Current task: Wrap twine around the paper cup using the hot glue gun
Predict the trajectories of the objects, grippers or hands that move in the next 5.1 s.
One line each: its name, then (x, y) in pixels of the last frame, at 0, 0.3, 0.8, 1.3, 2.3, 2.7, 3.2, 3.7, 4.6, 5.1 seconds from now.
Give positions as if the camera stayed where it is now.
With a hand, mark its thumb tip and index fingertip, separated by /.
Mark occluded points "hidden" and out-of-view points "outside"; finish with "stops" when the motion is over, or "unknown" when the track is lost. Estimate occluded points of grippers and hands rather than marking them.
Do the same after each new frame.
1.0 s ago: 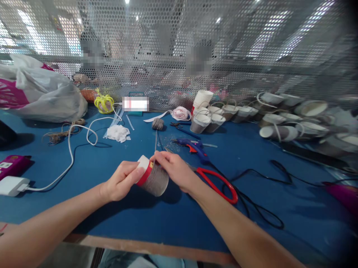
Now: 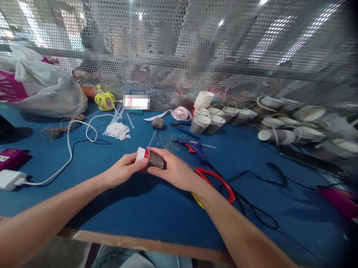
twine-wrapped paper cup with red band: (151, 160) (152, 172) (152, 175) (151, 176) (147, 168) stops
blue hot glue gun: (194, 147) (194, 147) (194, 147) (194, 146) (194, 144) (194, 147) (183, 168) (178, 171) stops
left hand: (150, 160)/(152, 165) (151, 160)/(154, 170) (152, 160)/(153, 173) (155, 162)/(152, 175) (146, 154)/(148, 169) (144, 155)/(147, 168) (144, 154)/(145, 167) (145, 153)/(146, 165) (145, 154)/(141, 170) (145, 155)/(138, 171)
right hand: (149, 168)/(147, 149) (154, 148)/(140, 152) (156, 143)/(151, 158) (151, 116)/(147, 120) (195, 150)/(196, 147) (188, 156)/(185, 158) (176, 178)/(195, 201) (174, 179)/(178, 185) (174, 180)/(178, 185) (175, 179)/(173, 181)

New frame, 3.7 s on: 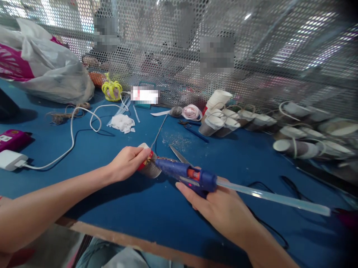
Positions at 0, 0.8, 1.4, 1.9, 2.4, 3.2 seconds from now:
left hand: (150, 150)/(149, 163) (150, 151)/(144, 167) (150, 152)/(140, 167) (149, 152)/(137, 166) stops

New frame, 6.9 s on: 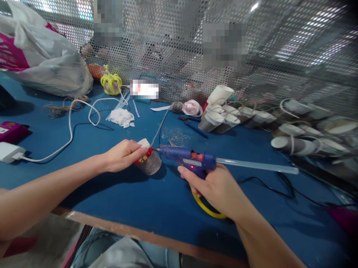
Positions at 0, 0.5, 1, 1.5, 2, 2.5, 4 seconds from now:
twine-wrapped paper cup with red band: (148, 158) (148, 158) (146, 156) (147, 155) (148, 157) (147, 158) (154, 166)
blue hot glue gun: (191, 160) (191, 158) (182, 177) (178, 179) (190, 165) (189, 156) (204, 145)
left hand: (147, 149)/(137, 162) (147, 148)/(139, 162) (149, 145)/(141, 160) (149, 145)/(141, 160) (148, 147)/(136, 161) (147, 148)/(143, 160) (152, 162)/(142, 172)
right hand: (180, 168)/(198, 193) (181, 167)/(197, 189) (174, 180)/(177, 180) (173, 181)/(176, 183) (178, 172)/(181, 180) (178, 164)/(191, 182) (157, 136)/(154, 144)

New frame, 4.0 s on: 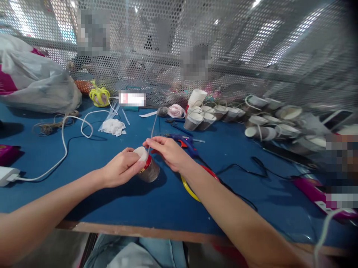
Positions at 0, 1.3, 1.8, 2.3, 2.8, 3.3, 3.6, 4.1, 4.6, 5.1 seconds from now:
twine-wrapped paper cup with red band: (147, 166) (146, 170) (148, 173) (149, 174) (149, 173) (139, 152) (143, 147) (143, 148) (145, 153) (146, 163)
left hand: (144, 163)/(138, 173) (143, 155)/(140, 172) (142, 162)/(133, 179) (140, 163)/(131, 180) (142, 160)/(135, 179) (132, 138)/(142, 148) (143, 157)/(144, 146) (145, 166)/(146, 155) (146, 164)/(146, 155) (148, 173)/(146, 167)
right hand: (146, 140)/(145, 147) (163, 136)/(164, 145) (157, 141)/(159, 150) (152, 147)/(154, 156) (148, 150)/(153, 160) (151, 146)/(144, 152) (154, 141)/(147, 149) (151, 144)/(151, 149) (151, 166)/(153, 147) (150, 166)/(146, 151)

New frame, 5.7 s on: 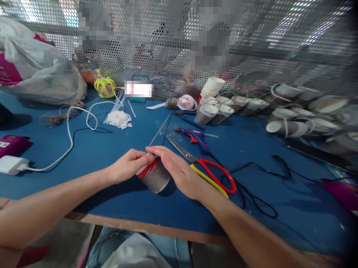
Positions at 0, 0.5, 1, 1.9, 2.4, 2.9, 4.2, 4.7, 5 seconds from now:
twine-wrapped paper cup with red band: (153, 173) (153, 161) (151, 159) stops
blue hot glue gun: (196, 137) (195, 136) (204, 128) (188, 162) (190, 162) (190, 162) hidden (191, 162) (193, 158)
left hand: (156, 156)/(153, 170) (151, 150)/(151, 163) (149, 148)/(148, 163) (149, 144)/(150, 156) (149, 145)/(149, 155) (149, 145)/(149, 155) (149, 145)/(152, 157) stops
right hand: (161, 156)/(146, 152) (196, 143)/(200, 144) (195, 138)/(195, 140) (179, 172)/(190, 183) (183, 167)/(182, 170) (183, 169)/(182, 169) unknown

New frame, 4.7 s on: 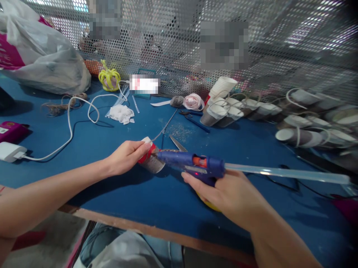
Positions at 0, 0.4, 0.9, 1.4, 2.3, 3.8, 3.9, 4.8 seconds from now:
blue hot glue gun: (195, 165) (197, 161) (198, 161) (198, 160) (199, 157) hidden (197, 159) (210, 134)
right hand: (186, 170)/(185, 174) (185, 170)/(205, 193) (188, 170)/(186, 176) unknown

